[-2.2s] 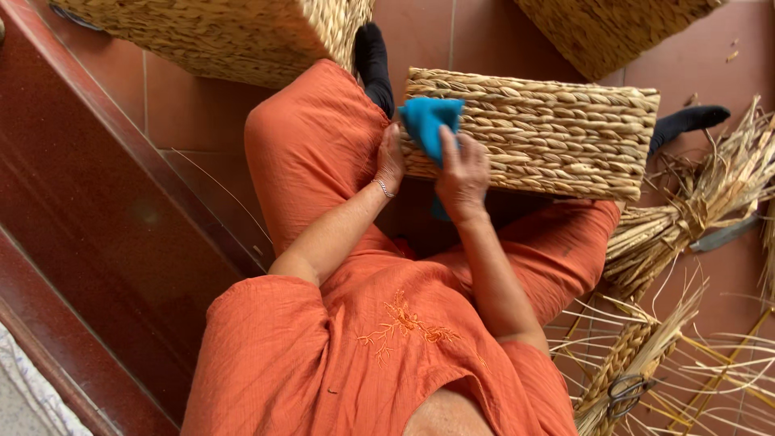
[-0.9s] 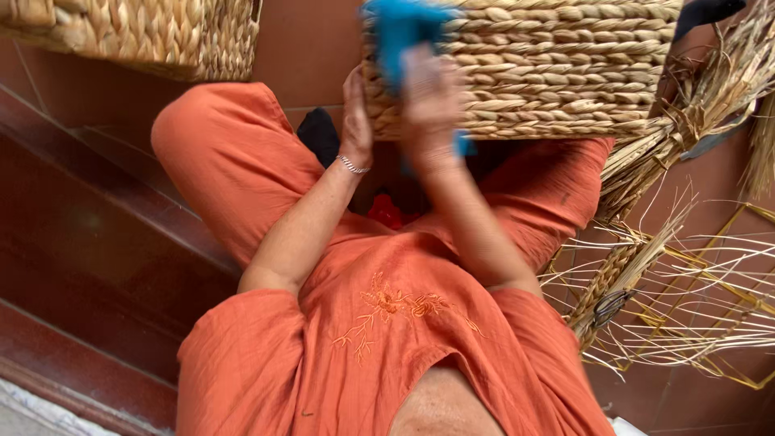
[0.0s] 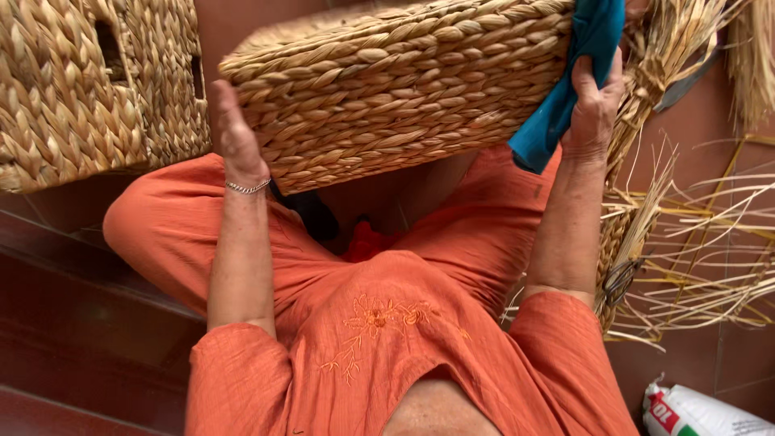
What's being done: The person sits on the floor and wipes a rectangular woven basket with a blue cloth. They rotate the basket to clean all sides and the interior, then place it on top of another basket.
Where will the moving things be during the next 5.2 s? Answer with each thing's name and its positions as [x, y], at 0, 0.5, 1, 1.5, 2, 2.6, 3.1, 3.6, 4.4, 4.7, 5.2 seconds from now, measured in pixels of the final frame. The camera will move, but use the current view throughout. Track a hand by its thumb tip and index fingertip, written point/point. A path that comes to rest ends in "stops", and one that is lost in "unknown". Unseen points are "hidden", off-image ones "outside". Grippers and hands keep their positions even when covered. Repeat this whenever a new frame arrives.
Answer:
rectangular woven basket: [406, 94] [396, 90] [412, 79] [409, 78] [406, 75] [412, 80] [409, 82] [410, 85] [436, 61] [444, 45] [438, 53]
blue cloth: [579, 67] [553, 69] [322, 131] [414, 34] outside [420, 59] [316, 145] [443, 77] [404, 8] [328, 120] [430, 66]
left hand: [217, 93]/[234, 67] [280, 141]/[275, 130] [297, 136]/[311, 127] [300, 129]/[302, 123] [307, 129]/[310, 123] [306, 127]/[309, 119] [301, 127]/[305, 118] [292, 132]/[299, 129] [309, 128]/[316, 118] [317, 115]/[325, 105] [317, 117]/[323, 107]
right hand: [579, 62]/[590, 31] [544, 72]/[574, 48] [340, 160]/[332, 133] [416, 75]/[415, 41] [519, 11]/outside [447, 95]/[431, 69] [348, 169]/[328, 147] [447, 116]/[451, 86] [402, 39]/[408, 7] [359, 137]/[338, 117] [430, 114]/[425, 84]

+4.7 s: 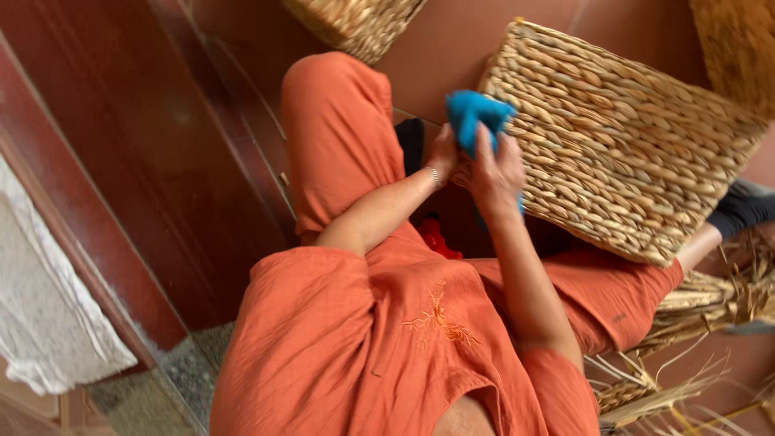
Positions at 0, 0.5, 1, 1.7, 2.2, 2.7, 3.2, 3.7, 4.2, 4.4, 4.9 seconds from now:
rectangular woven basket: [612, 143] [600, 144] [585, 140] [569, 125] [587, 130] [578, 142] [586, 134] [597, 133] [598, 125] [593, 126] [592, 123]
blue cloth: [477, 121] [589, 149] [682, 202] [707, 223] outside [681, 165] outside [537, 77] [494, 73] [535, 78] [513, 86]
left hand: [464, 108]/[473, 106] [462, 110]/[470, 107] [455, 84]/[458, 85] [437, 22]/[444, 7] [470, 101]/[454, 63] [471, 134]/[451, 89] [478, 124]/[468, 92] [467, 106]/[468, 84] [463, 95]/[468, 78] [458, 97]/[463, 81] [446, 106]/[451, 91]
right hand: [486, 154]/[489, 127] [552, 183]/[574, 159] [656, 222]/[696, 209] [706, 225]/[719, 214] outside [621, 200]/[702, 174] [745, 170]/outside [548, 117]/[552, 93] [515, 105]/[517, 93] [550, 114]/[557, 91] [524, 133]/[534, 111]

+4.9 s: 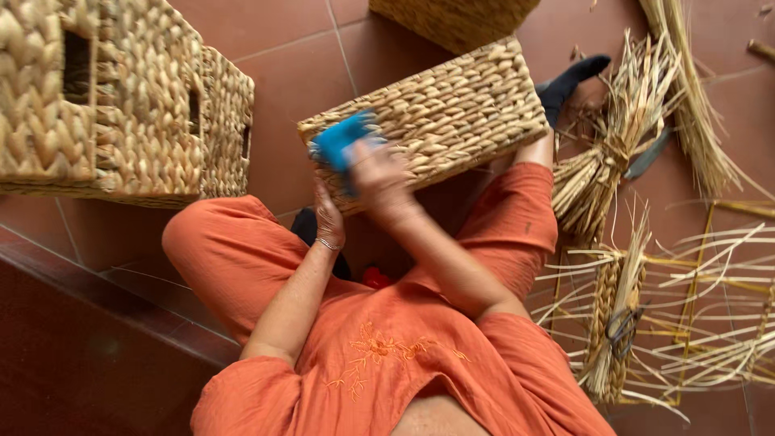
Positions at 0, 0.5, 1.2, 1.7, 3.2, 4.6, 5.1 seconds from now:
rectangular woven basket: [426, 124] [417, 132] [419, 138] [430, 140] [438, 112] [422, 128] [431, 112]
blue cloth: [344, 142] [541, 73] [542, 94] [363, 140] [375, 151] [550, 93] [547, 107]
left hand: [323, 186]/[322, 174] [317, 185]/[317, 176] [316, 187]/[317, 177] [319, 193]/[315, 179] [314, 159]/[320, 150] [331, 156]/[325, 152] [327, 139]/[317, 139]
right hand: [378, 163]/[371, 145] [535, 91]/[548, 72] [535, 103]/[548, 83] [396, 157]/[384, 139] [403, 166]/[391, 150] [559, 90]/[552, 83] [556, 130]/[566, 97]

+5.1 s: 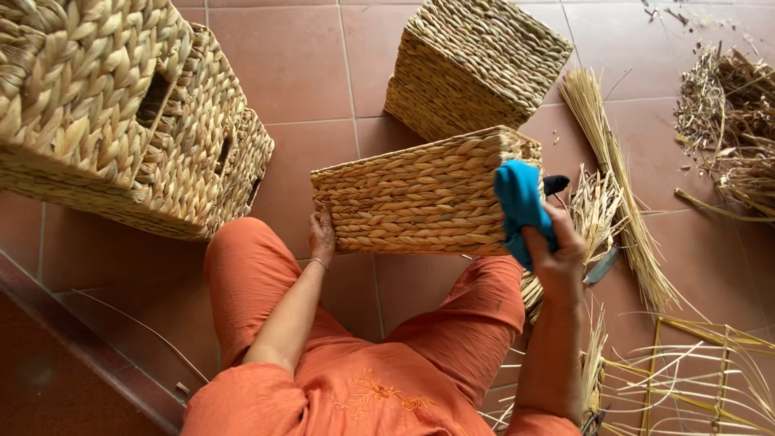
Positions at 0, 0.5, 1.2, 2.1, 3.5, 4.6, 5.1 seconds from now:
rectangular woven basket: [424, 196] [410, 206] [408, 179] [414, 178] [397, 178] [425, 163] [426, 175]
blue cloth: [521, 206] [389, 214] [449, 152] [365, 174] [461, 120] [343, 200] [441, 149]
left hand: [326, 205]/[315, 204] [394, 141]/[385, 132] [353, 146]/[356, 158] [340, 150]/[346, 165] [323, 142]/[325, 163] [338, 143]/[343, 157] [372, 136]/[368, 163]
right hand: [527, 225]/[535, 201] [412, 238]/[418, 211] [451, 179]/[465, 156] [389, 200]/[395, 174] [444, 150]/[462, 127] [372, 226]/[367, 202] [435, 184]/[450, 160]

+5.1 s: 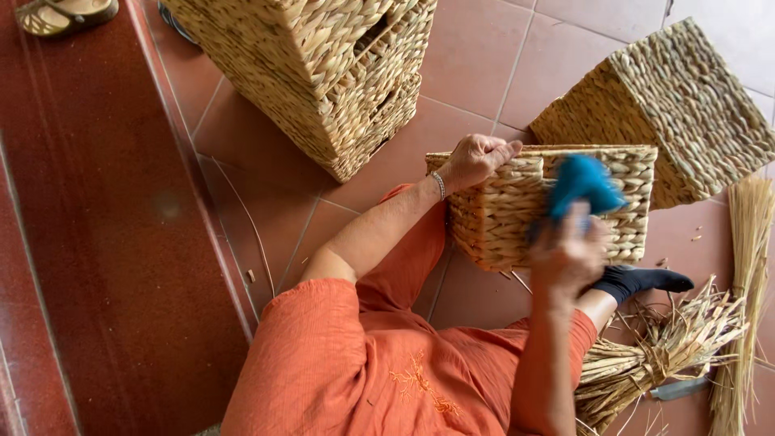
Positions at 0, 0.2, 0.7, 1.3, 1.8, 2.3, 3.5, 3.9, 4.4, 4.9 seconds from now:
rectangular woven basket: [551, 206] [550, 205] [549, 204] [523, 212] [521, 208] [547, 207] stops
blue cloth: [581, 189] [502, 208] [535, 208] [580, 218] [639, 215] [625, 173] [540, 201] [639, 193] [676, 190] [550, 210]
left hand: [519, 146]/[498, 168] [516, 144]/[504, 165] [513, 143]/[505, 158] [482, 138]/[463, 159] [478, 143]/[483, 141] [520, 153]/[513, 169] [531, 147]/[525, 156] [525, 154]/[521, 163] [519, 148]/[516, 154] [510, 143]/[506, 159]
right hand: [555, 219]/[584, 204] [502, 243]/[520, 222] [524, 242]/[548, 226] [546, 250]/[573, 231] [624, 206]/[661, 198] [606, 208]/[634, 188] [541, 232]/[562, 213] [607, 226]/[630, 208] [645, 210]/[674, 195] [546, 241]/[563, 224]

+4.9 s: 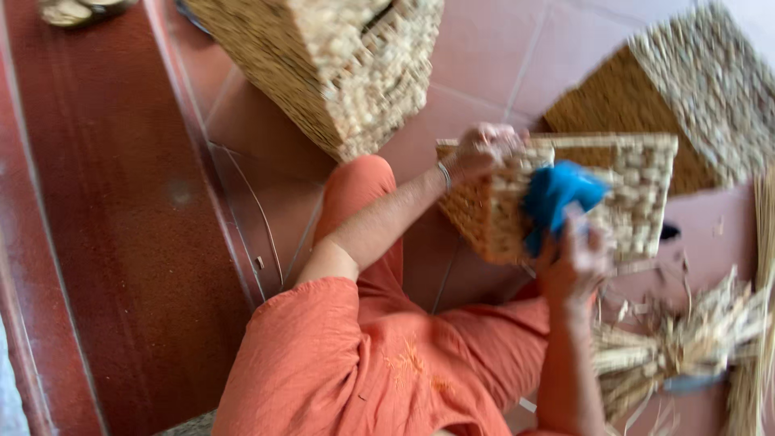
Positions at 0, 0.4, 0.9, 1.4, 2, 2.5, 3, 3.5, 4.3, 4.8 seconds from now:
rectangular woven basket: [563, 197] [541, 197] [518, 178] [473, 165] [450, 170] [516, 209] [522, 217] [526, 210] [489, 223] [488, 210]
blue cloth: [561, 197] [519, 196] [631, 219] [544, 224] [508, 236] [510, 237] [562, 188] [459, 216] [498, 189] [416, 235]
left hand: [520, 129]/[516, 145] [481, 117]/[479, 131] [484, 103]/[479, 111] [516, 111]/[477, 116] [525, 131]/[502, 140] [433, 175]/[423, 186] [466, 190]/[450, 199] [457, 170]/[452, 196] [417, 159]/[424, 189] [428, 155]/[429, 178]
right hand: [556, 229]/[574, 212] [524, 240]/[539, 221] [631, 227]/[646, 214] [530, 242]/[551, 228] [503, 252]/[520, 239] [500, 254]/[517, 234] [558, 212]/[566, 196] [467, 232]/[466, 217] [508, 215]/[509, 196] [428, 261]/[429, 239]

